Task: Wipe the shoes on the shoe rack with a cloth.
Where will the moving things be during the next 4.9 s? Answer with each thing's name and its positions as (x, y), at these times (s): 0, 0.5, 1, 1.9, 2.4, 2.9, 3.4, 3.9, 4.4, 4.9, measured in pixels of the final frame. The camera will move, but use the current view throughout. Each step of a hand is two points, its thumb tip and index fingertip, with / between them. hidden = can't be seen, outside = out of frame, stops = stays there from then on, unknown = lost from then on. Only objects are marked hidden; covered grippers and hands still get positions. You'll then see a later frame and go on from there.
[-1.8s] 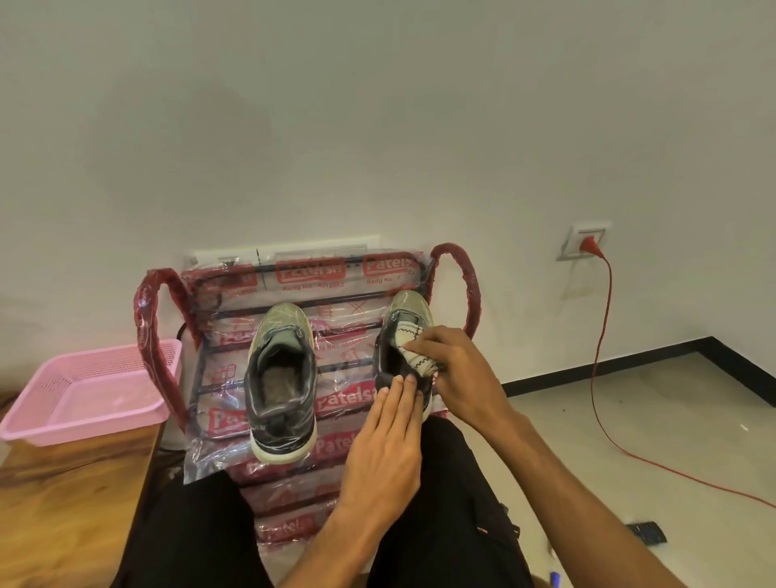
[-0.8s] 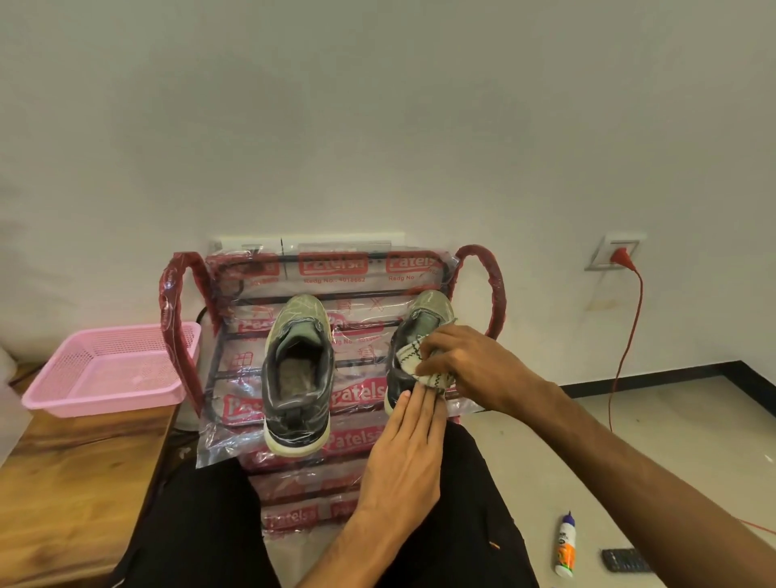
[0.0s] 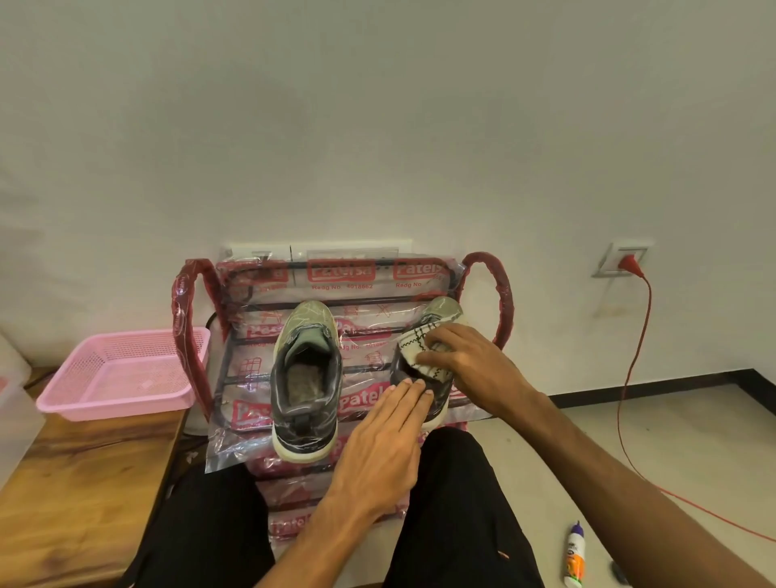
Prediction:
white checked cloth: (423, 347) (462, 375) (470, 392) (476, 392) (477, 409) (469, 403) (477, 403) (463, 407) (462, 405) (452, 410)
grey-green sneaker: (427, 361) (428, 358) (433, 358) (416, 358) (416, 358) (401, 355) (407, 358) (400, 356) (399, 356) (392, 354)
left hand: (409, 453)/(424, 395) (405, 428)/(420, 386) (432, 377)/(428, 364) (471, 388)/(464, 378) (466, 383)/(466, 376) (455, 377)/(467, 361) (444, 414)/(478, 367) (423, 408)/(463, 367) (412, 411)/(468, 362) (408, 412)/(465, 364)
right hand: (440, 391)/(421, 360) (460, 420)/(446, 381) (470, 416)/(462, 379) (468, 399)/(468, 374) (474, 423)/(473, 389) (464, 425)/(463, 390) (473, 419)/(470, 382) (463, 429)/(457, 387) (459, 417)/(461, 379) (448, 434)/(440, 394)

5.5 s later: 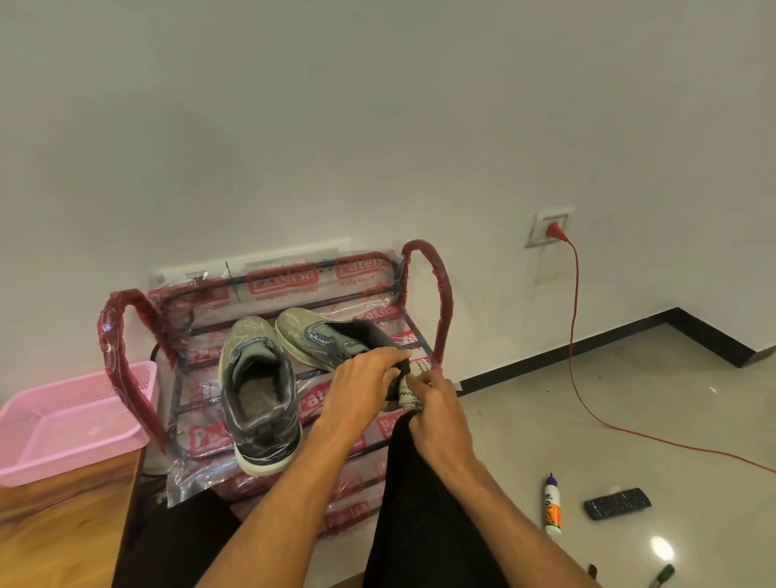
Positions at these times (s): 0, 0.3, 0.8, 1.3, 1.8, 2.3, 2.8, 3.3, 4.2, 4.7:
white checked cloth: (412, 389) (415, 383) (411, 386) (413, 393) (412, 388) (399, 377) (412, 370) (415, 379) (417, 382) (404, 387)
left hand: (397, 367)/(409, 341) (392, 361)/(405, 343) (387, 362)/(400, 345) (382, 363)/(395, 345) stops
right hand: (411, 403)/(406, 370) (411, 400)/(410, 367) (407, 405)/(404, 374) (409, 405)/(407, 382) (407, 394)/(407, 374) (391, 402)/(387, 370) (408, 398)/(401, 371) (402, 401)/(404, 370) (398, 398)/(404, 372) (392, 409)/(396, 376)

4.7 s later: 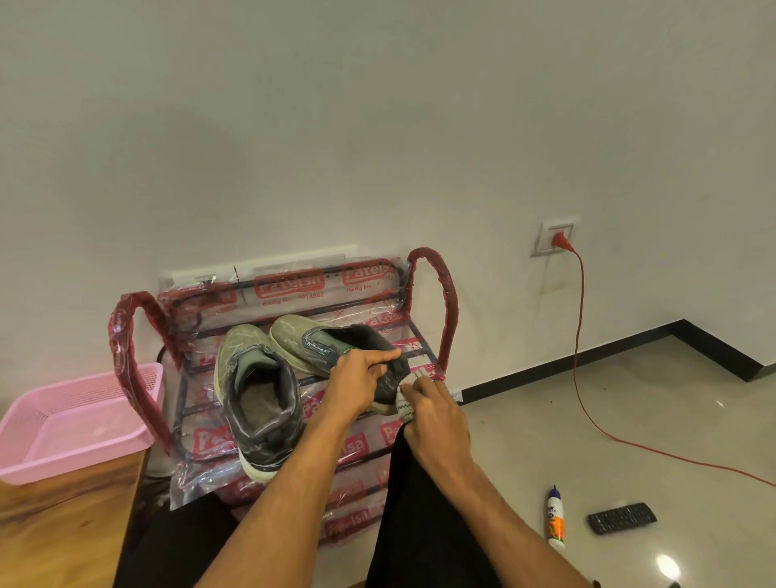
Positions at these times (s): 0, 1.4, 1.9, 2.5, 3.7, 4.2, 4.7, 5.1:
white checked cloth: (409, 394) (418, 391) (417, 387) (428, 377) (406, 396) (394, 411) (384, 379) (383, 390)
grey-green sneaker: (339, 356) (338, 356) (338, 355) (339, 355) (341, 360) (362, 355) (362, 358) (360, 363)
left hand: (383, 366)/(398, 349) (380, 365)/(395, 348) (380, 366)/(396, 348) (400, 366)/(401, 350) (404, 383)/(380, 346) (370, 389)/(388, 342) (360, 395)/(373, 336) (341, 408)/(372, 342)
right hand: (396, 416)/(400, 382) (407, 399)/(409, 376) (410, 396)/(409, 373) (424, 381)/(424, 367) (404, 398)/(394, 394) (391, 424)/(376, 409) (385, 397)/(375, 362) (386, 415)/(376, 378)

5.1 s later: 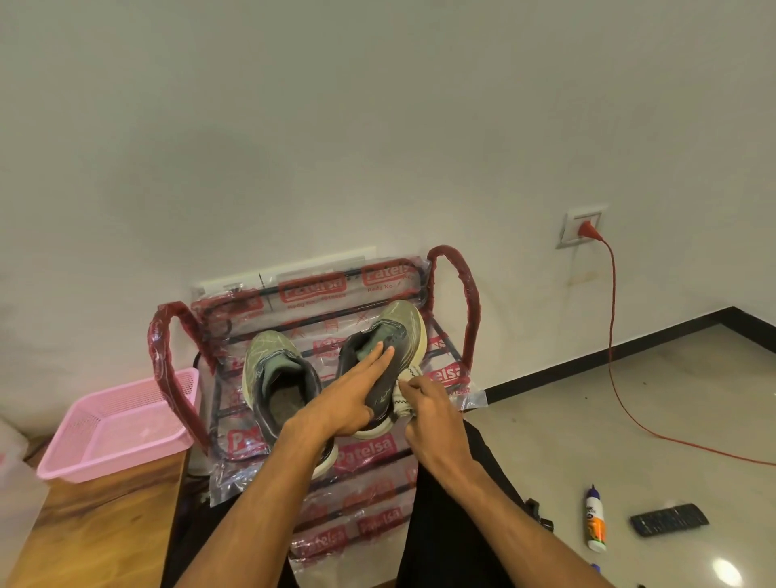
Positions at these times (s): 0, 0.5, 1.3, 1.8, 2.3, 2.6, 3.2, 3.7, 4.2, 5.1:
white checked cloth: (406, 390) (391, 411) (409, 390) (423, 336) (412, 344) (403, 347) (399, 355) (393, 362) (403, 351) (390, 359)
grey-green sneaker: (382, 364) (378, 362) (378, 361) (377, 351) (376, 350) stops
left hand: (366, 408)/(393, 343) (361, 405)/(392, 344) (366, 407)/(392, 344) (401, 386)/(384, 340) (397, 394)/(378, 347) (385, 392)/(373, 348) (375, 387)/(371, 347) (372, 388)/(373, 348) (374, 391)/(378, 345) (372, 389)/(381, 361)
right hand: (410, 415)/(399, 378) (387, 461)/(381, 421) (412, 415)/(402, 378) (422, 355)/(419, 323) (408, 368)/(400, 336) (401, 369)/(393, 341) (402, 372)/(389, 353) (401, 376)/(384, 362) (405, 370)/(393, 346) (401, 378)/(379, 362)

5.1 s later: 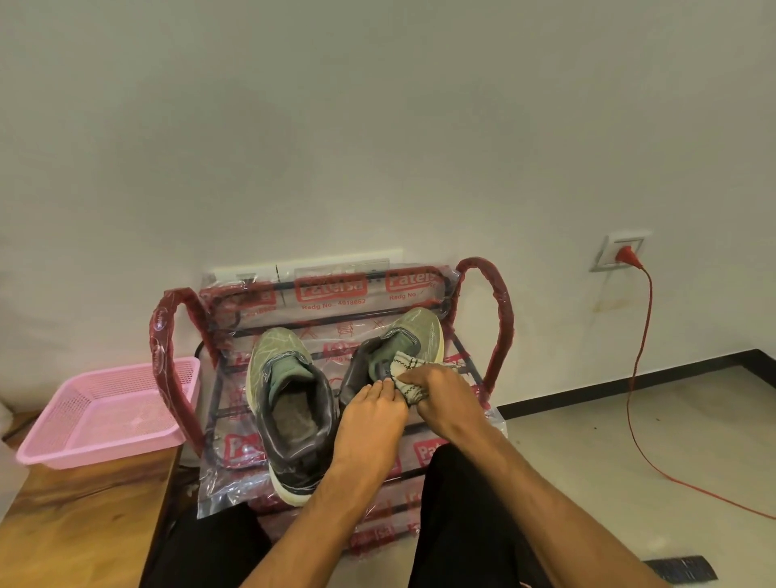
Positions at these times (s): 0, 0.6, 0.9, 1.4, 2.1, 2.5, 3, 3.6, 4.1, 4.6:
white checked cloth: (409, 375) (423, 362) (418, 354) (414, 356) (439, 344) (428, 340) (434, 342) (438, 343) (440, 339) (410, 327)
left hand: (388, 408)/(400, 377) (392, 409)/(404, 374) (397, 405)/(406, 361) (394, 400)/(413, 361) (415, 404)/(409, 350) (391, 408)/(406, 356) (397, 408)/(411, 353) (419, 381)/(407, 335) (419, 378)/(401, 332) (412, 384)/(397, 337)
right hand: (419, 397)/(397, 377) (424, 381)/(412, 354) (426, 367)/(411, 341) (426, 379)/(403, 350) (437, 363)/(431, 331) (423, 369)/(414, 341) (427, 364)/(421, 337) (433, 371)/(427, 340) (439, 355)/(432, 331) (415, 349)/(399, 328)

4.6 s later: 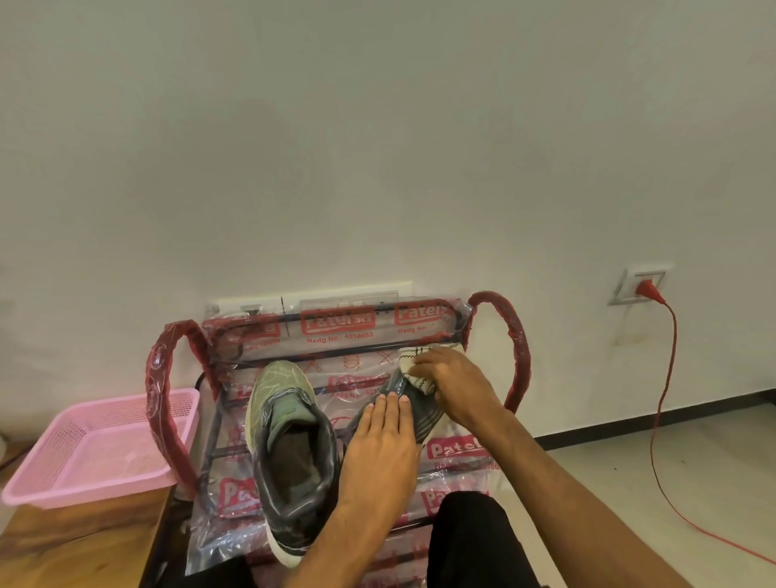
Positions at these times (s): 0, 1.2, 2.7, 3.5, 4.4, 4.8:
white checked cloth: (418, 365) (403, 375) (433, 355) (451, 369) (443, 353) (434, 354)
left hand: (420, 431)/(405, 378) (415, 434)/(394, 396) (420, 440)/(404, 394) (422, 418)/(403, 384) (422, 422)/(398, 387) (419, 421)/(395, 386)
right hand: (424, 388)/(407, 365) (410, 385)/(390, 374) (434, 370)/(425, 346) (435, 409)/(432, 379) (432, 404)/(429, 375) (428, 412)/(420, 378)

